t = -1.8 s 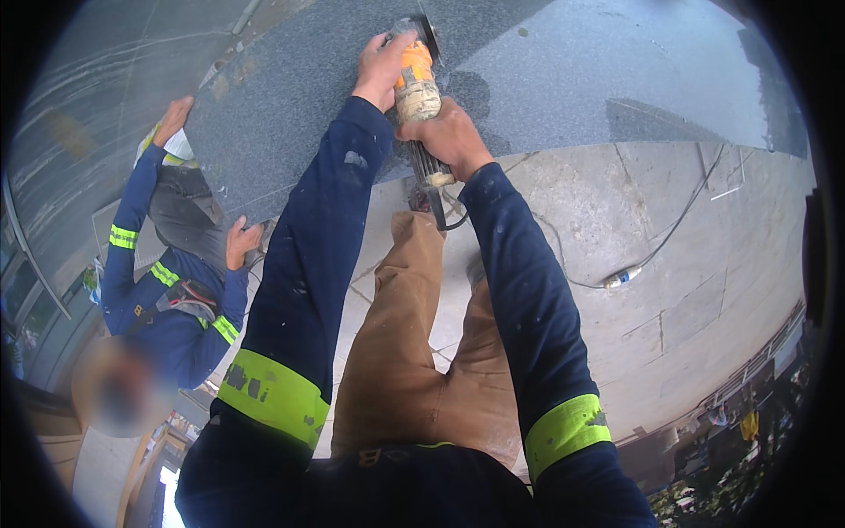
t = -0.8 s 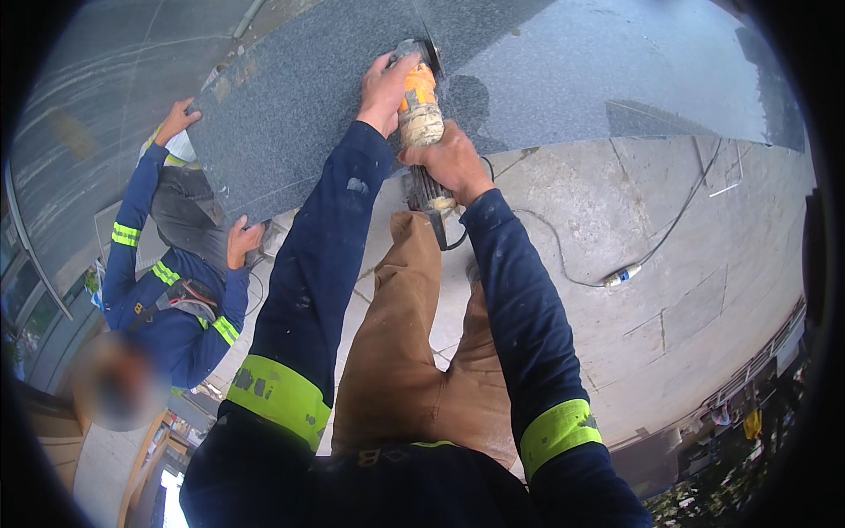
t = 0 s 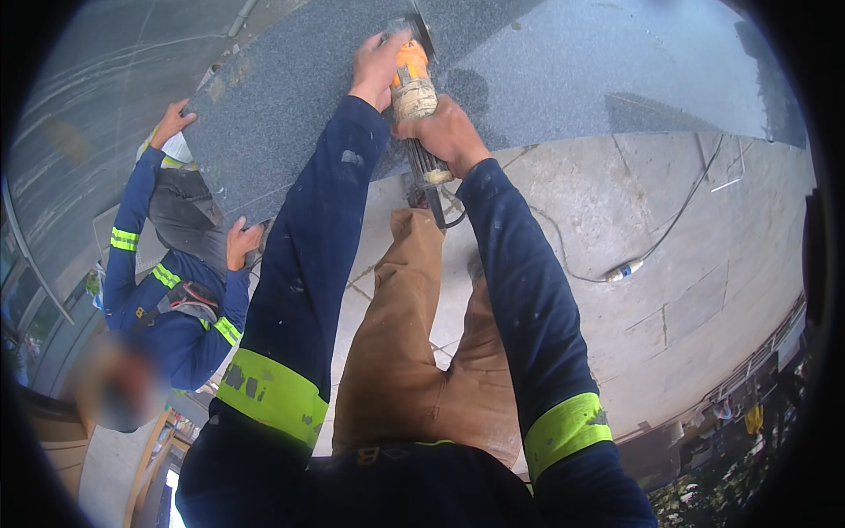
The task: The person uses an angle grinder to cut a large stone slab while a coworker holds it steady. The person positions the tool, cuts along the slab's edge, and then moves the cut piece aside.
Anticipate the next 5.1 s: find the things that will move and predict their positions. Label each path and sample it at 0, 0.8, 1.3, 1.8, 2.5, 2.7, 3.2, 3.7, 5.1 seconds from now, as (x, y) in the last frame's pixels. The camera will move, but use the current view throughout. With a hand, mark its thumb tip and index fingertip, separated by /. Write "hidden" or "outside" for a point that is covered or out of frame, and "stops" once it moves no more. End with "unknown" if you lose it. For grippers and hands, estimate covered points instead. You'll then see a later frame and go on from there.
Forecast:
orange and cream corded angle grinder: (415, 100) (424, 129) (417, 108) (421, 131) (417, 109) (419, 117) (424, 140) (418, 119) (418, 121)
left hand: (406, 34)/(397, 35) (416, 58)/(401, 57) (409, 40)/(399, 40) (414, 61)/(402, 58) (409, 42)/(392, 40) (412, 49)/(395, 47) (417, 68)/(405, 63) (411, 50)/(397, 48) (410, 52)/(397, 50)
right hand: (397, 134)/(423, 117) (405, 165)/(433, 146) (398, 141)/(423, 123) (405, 166)/(432, 146) (399, 143)/(425, 125) (401, 150)/(428, 132) (406, 174)/(434, 154) (400, 153)/(428, 134) (400, 156)/(429, 136)

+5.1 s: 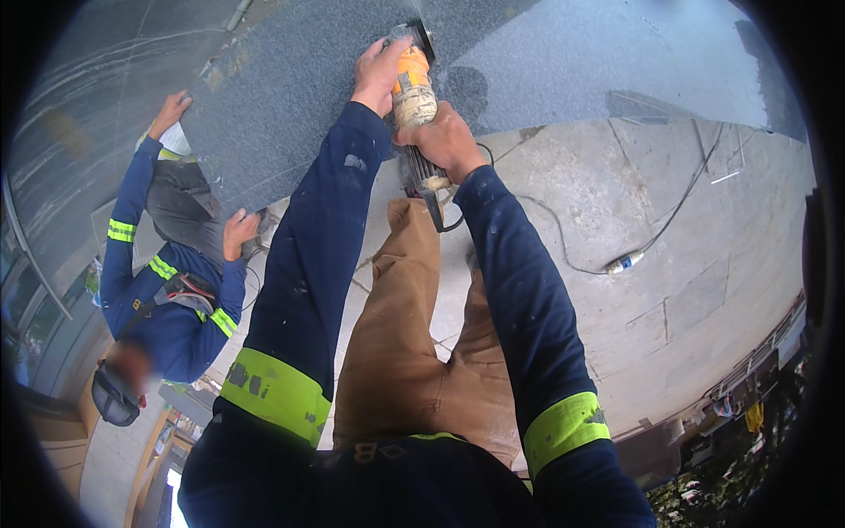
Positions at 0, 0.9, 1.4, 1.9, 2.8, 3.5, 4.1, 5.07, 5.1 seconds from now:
orange and cream corded angle grinder: (416, 107) (425, 135) (415, 103) (423, 133) (419, 117) (425, 143) (420, 118) (432, 158) (432, 157)
left hand: (407, 40)/(395, 40) (414, 64)/(408, 62) (406, 37)/(400, 37) (412, 60)/(409, 58) (407, 46)/(411, 50) (409, 66)/(405, 66) (404, 47)/(407, 50) (413, 80)/(409, 79) (415, 80)/(409, 78)
right hand: (398, 139)/(427, 122) (407, 168)/(437, 150) (399, 138)/(426, 119) (406, 167)/(436, 147) (401, 152)/(431, 131) (413, 178)/(437, 157) (402, 154)/(431, 133) (418, 194)/(441, 172) (418, 193)/(441, 171)

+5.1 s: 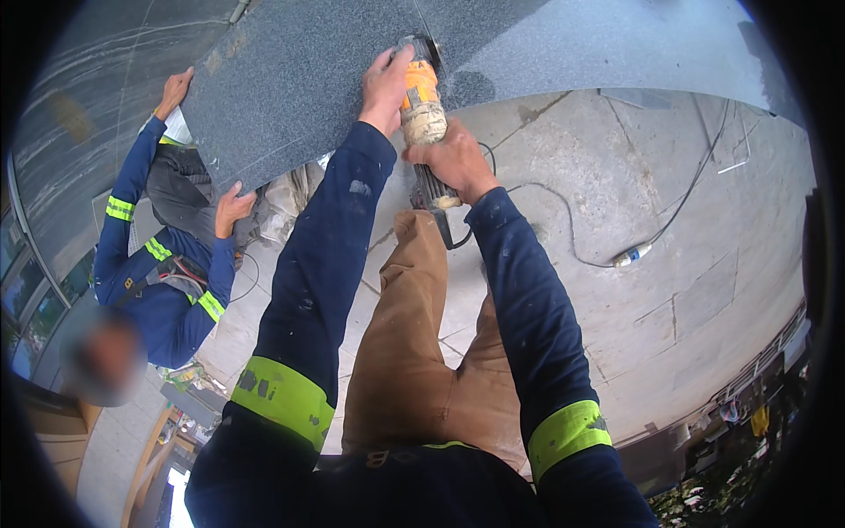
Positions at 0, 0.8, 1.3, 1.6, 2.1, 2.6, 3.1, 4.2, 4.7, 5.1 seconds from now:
orange and cream corded angle grinder: (425, 124) (418, 90) (425, 119) (427, 113) (422, 93) (431, 127) (426, 107) (431, 131) (423, 101) (427, 120)
left hand: (407, 48)/(403, 51) (400, 22)/(396, 24) (406, 43)/(404, 46) (406, 38)/(407, 42) (403, 24)/(406, 28) (416, 52)/(404, 52) (410, 34)/(408, 36) (416, 56)/(410, 55) (406, 32)/(408, 35) (411, 48)/(409, 49)
right hand: (409, 156)/(435, 138) (398, 121)/(427, 106) (411, 151)/(433, 133) (408, 143)/(431, 125) (403, 125)/(429, 110) (414, 158)/(436, 140) (409, 138)/(430, 120) (416, 164)/(440, 145) (406, 132)/(429, 116) (411, 152)/(432, 134)

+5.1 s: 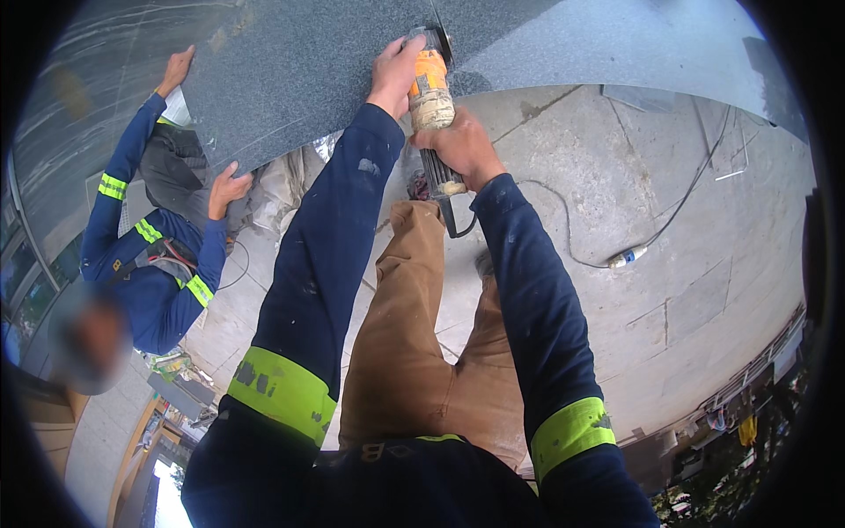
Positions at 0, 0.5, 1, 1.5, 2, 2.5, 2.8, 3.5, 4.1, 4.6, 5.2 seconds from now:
orange and cream corded angle grinder: (432, 111) (436, 132) (434, 109) (434, 111) (438, 132) (430, 105) (431, 105) (440, 142) (433, 113) (435, 129) (438, 140)
left hand: (420, 38)/(417, 40) (426, 55)/(415, 55) (418, 35)/(417, 38) (420, 39)/(421, 40) (428, 56)/(417, 55) (418, 34)/(420, 38) (419, 36)/(420, 40) (429, 66)/(420, 64) (420, 42)/(421, 45) (424, 56)/(417, 56) (430, 65)/(420, 63)
right hand: (415, 141)/(436, 125) (423, 163)/(443, 145) (415, 140)/(436, 123) (416, 142)/(436, 126) (426, 162)/(445, 145) (414, 137)/(435, 121) (415, 136)/(435, 122) (424, 174)/(445, 155) (415, 145)/(435, 128) (419, 163)/(439, 145) (422, 172)/(443, 153)

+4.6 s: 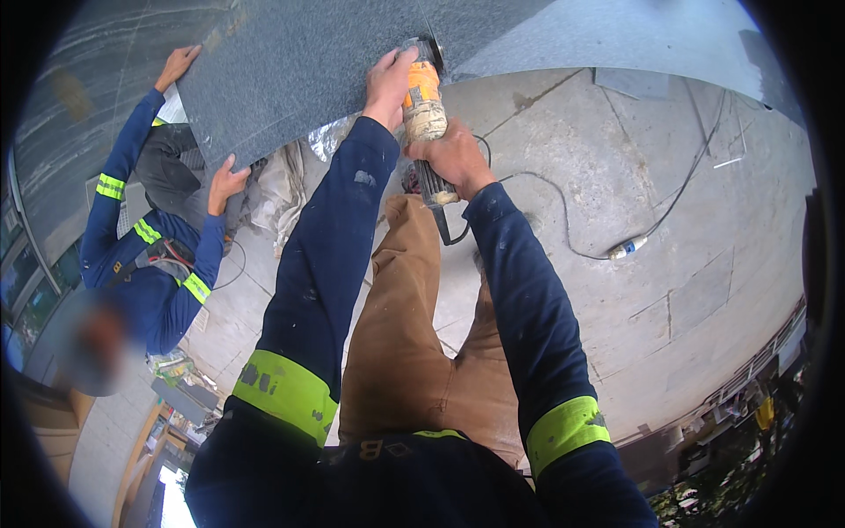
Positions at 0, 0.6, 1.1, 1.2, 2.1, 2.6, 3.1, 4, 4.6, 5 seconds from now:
orange and cream corded angle grinder: (425, 120) (429, 130) (422, 101) (424, 102) (432, 138) (434, 150) (431, 136) (429, 130) (429, 120) (431, 128)
left hand: (412, 49)/(406, 50) (418, 56)/(410, 57) (410, 34)/(413, 37) (410, 35)/(413, 38) (419, 65)/(411, 64) (423, 77)/(414, 74) (419, 63)/(411, 61) (416, 59)/(410, 59) (416, 51)/(413, 52) (417, 59)/(412, 58)
right hand: (409, 153)/(430, 135) (413, 162)/(435, 144) (405, 132)/(426, 117) (405, 133)/(426, 118) (415, 171)/(437, 151) (418, 183)/(440, 161) (416, 168)/(438, 148) (412, 163)/(434, 143) (411, 153)/(433, 134) (414, 162)/(434, 143)

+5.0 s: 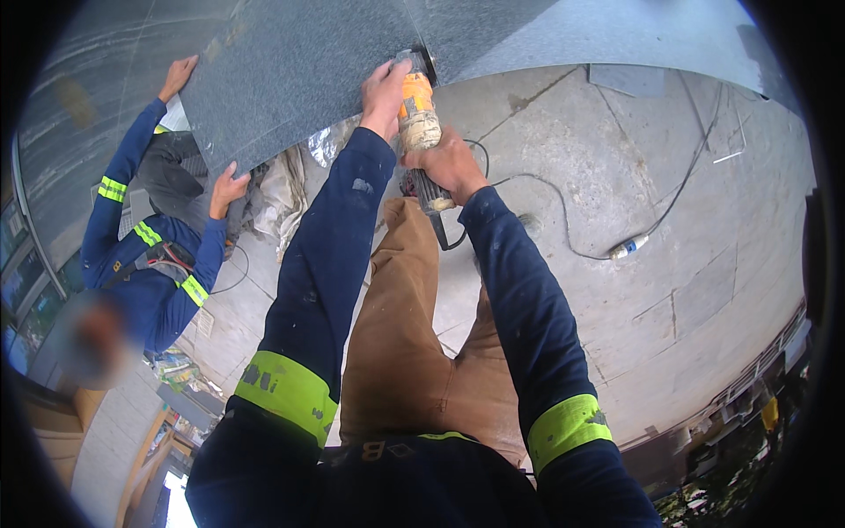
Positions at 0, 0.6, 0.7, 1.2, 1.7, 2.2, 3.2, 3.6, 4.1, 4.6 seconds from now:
orange and cream corded angle grinder: (420, 128) (421, 136) (420, 135) (419, 138) (488, 223) (653, 331) (650, 337) (514, 248) (459, 232) (412, 98)
left hand: (404, 61)/(400, 61) (407, 67)/(403, 67) (407, 67)/(403, 66) (406, 70)/(398, 69) (459, 141)/(443, 124) (315, 276)/(302, 268) (356, 271)/(342, 256) (441, 170)/(447, 165) (434, 153)/(440, 155) (390, 27)/(377, 43)
right hand: (403, 161)/(424, 143) (404, 168)/(427, 151) (404, 167)/(427, 149) (403, 171)/(425, 150) (474, 270)/(485, 233) (631, 360)/(626, 333) (628, 368)/(629, 333) (502, 289)/(515, 249) (441, 272)/(464, 237) (400, 133)/(429, 107)

